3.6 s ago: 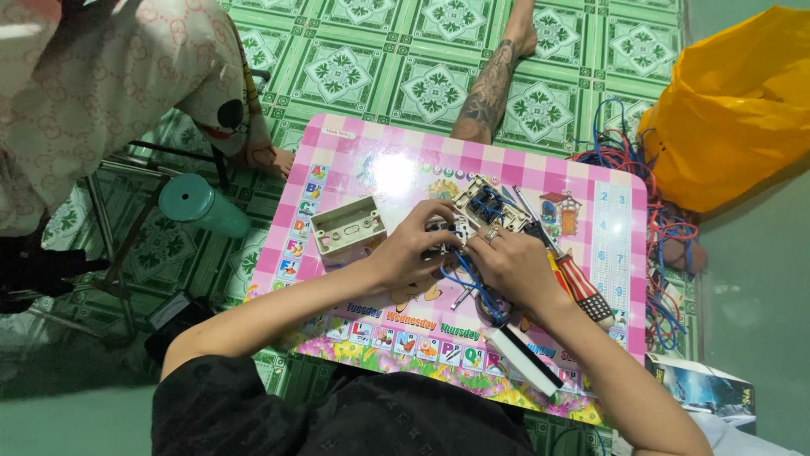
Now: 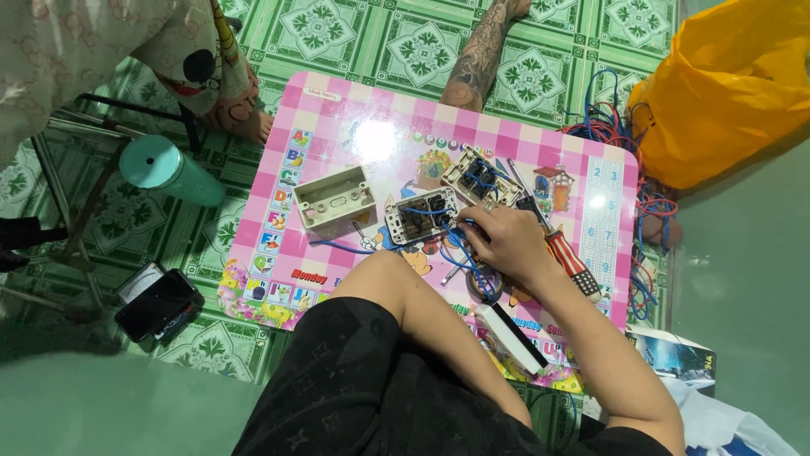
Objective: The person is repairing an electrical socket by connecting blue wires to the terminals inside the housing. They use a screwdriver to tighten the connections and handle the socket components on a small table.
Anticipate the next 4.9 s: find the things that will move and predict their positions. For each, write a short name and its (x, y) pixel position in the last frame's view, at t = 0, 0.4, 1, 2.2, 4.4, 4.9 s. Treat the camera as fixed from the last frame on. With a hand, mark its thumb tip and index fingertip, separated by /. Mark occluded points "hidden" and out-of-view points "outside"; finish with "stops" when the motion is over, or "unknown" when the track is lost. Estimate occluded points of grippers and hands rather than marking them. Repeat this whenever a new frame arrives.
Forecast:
white socket plate with black terminals: (421, 215) (421, 215) (421, 215) (421, 215) (421, 215) (445, 227)
looped blue wire: (466, 260) (465, 258) (464, 258) (467, 257) (466, 278) (475, 264)
right hand: (466, 222)/(462, 215) (466, 225)/(462, 216) (465, 225)/(461, 217) (468, 222)/(464, 216) (715, 306)/(704, 307) (498, 237)/(478, 227)

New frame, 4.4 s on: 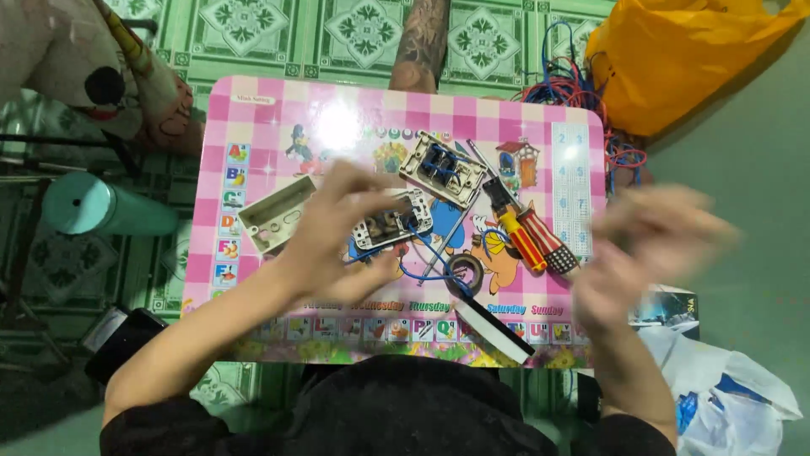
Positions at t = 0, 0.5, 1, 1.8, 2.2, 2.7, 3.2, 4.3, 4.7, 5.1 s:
white socket plate with black terminals: (391, 219) (403, 205) (410, 207) (408, 209) (411, 210) (407, 214) stops
looped blue wire: (428, 257) (437, 241) (438, 242) (436, 243) (441, 245) (440, 250) stops
left hand: (393, 258)/(417, 197) (411, 218)/(422, 205) (407, 219)/(406, 218) (415, 217)/(407, 217) (417, 217)/(408, 216) (421, 221)/(407, 221) (419, 221)/(411, 221) (420, 226)/(405, 226) stops
right hand: (689, 247)/(678, 250) (460, 206)/(439, 199) (445, 213)/(445, 216) (445, 210)/(446, 215) (446, 210)/(443, 214) (445, 210)/(444, 216) (448, 213)/(447, 215) (447, 214)/(437, 216) (448, 214)/(438, 218) (446, 217)/(441, 223)

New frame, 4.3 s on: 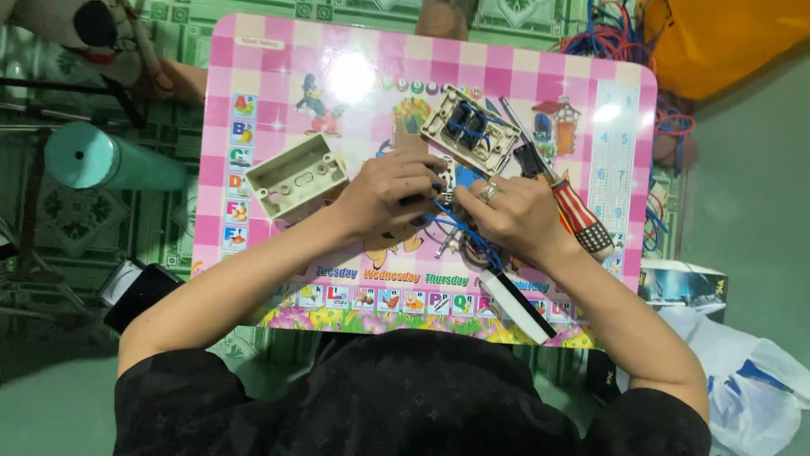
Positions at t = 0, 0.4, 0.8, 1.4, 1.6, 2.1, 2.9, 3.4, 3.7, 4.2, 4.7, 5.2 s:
looped blue wire: (458, 228) (458, 229) (457, 233) (450, 238) (451, 239) (450, 237) (460, 221) (454, 230) (453, 228) (454, 233) (454, 234) (449, 246)
left hand: (443, 198)/(427, 197) (437, 198)/(428, 199) (437, 200)/(429, 201) (434, 202)/(433, 209) (437, 204)/(434, 210) (435, 206)/(434, 207) (439, 192)/(434, 189) (433, 196)/(429, 194) (433, 199)/(429, 196) (433, 198)/(429, 197) (431, 201)/(430, 199) (437, 218)/(440, 174)
right hand: (474, 186)/(462, 188) (476, 187)/(464, 191) (472, 190)/(466, 195) (477, 209)/(464, 202) (479, 208)/(473, 209) (473, 196)/(469, 203) (477, 183)/(470, 187) (472, 182)/(476, 193) (469, 187)/(462, 189) (479, 188)/(453, 184) (457, 195)/(456, 195) (469, 254)/(460, 237)

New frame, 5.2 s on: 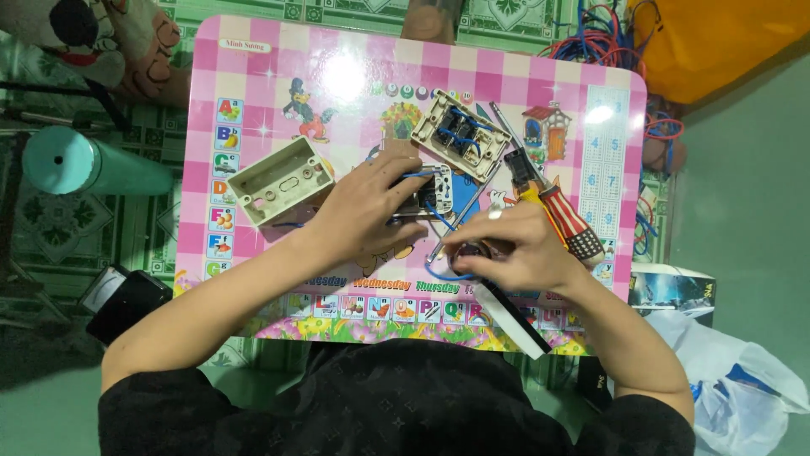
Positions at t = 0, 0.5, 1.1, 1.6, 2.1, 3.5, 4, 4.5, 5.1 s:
white socket plate with black terminals: (420, 193) (416, 197) (416, 201) (415, 202) (412, 201) (417, 205) (413, 204) stops
looped blue wire: (435, 257) (439, 227) (429, 223) (435, 221) (429, 218) (432, 227) stops
left hand: (423, 225)/(425, 181) (412, 212)/(426, 179) (408, 212)/(430, 183) (417, 213)/(433, 186) (422, 195)/(430, 191) (412, 193)/(422, 191) stops
right hand: (456, 264)/(447, 248) (464, 199)/(461, 201) (457, 194)/(453, 204) (455, 196)/(454, 199) (444, 208)/(442, 205) (456, 207)/(447, 207) (453, 203)/(443, 201) (449, 199)/(442, 198) (443, 203)/(438, 199)

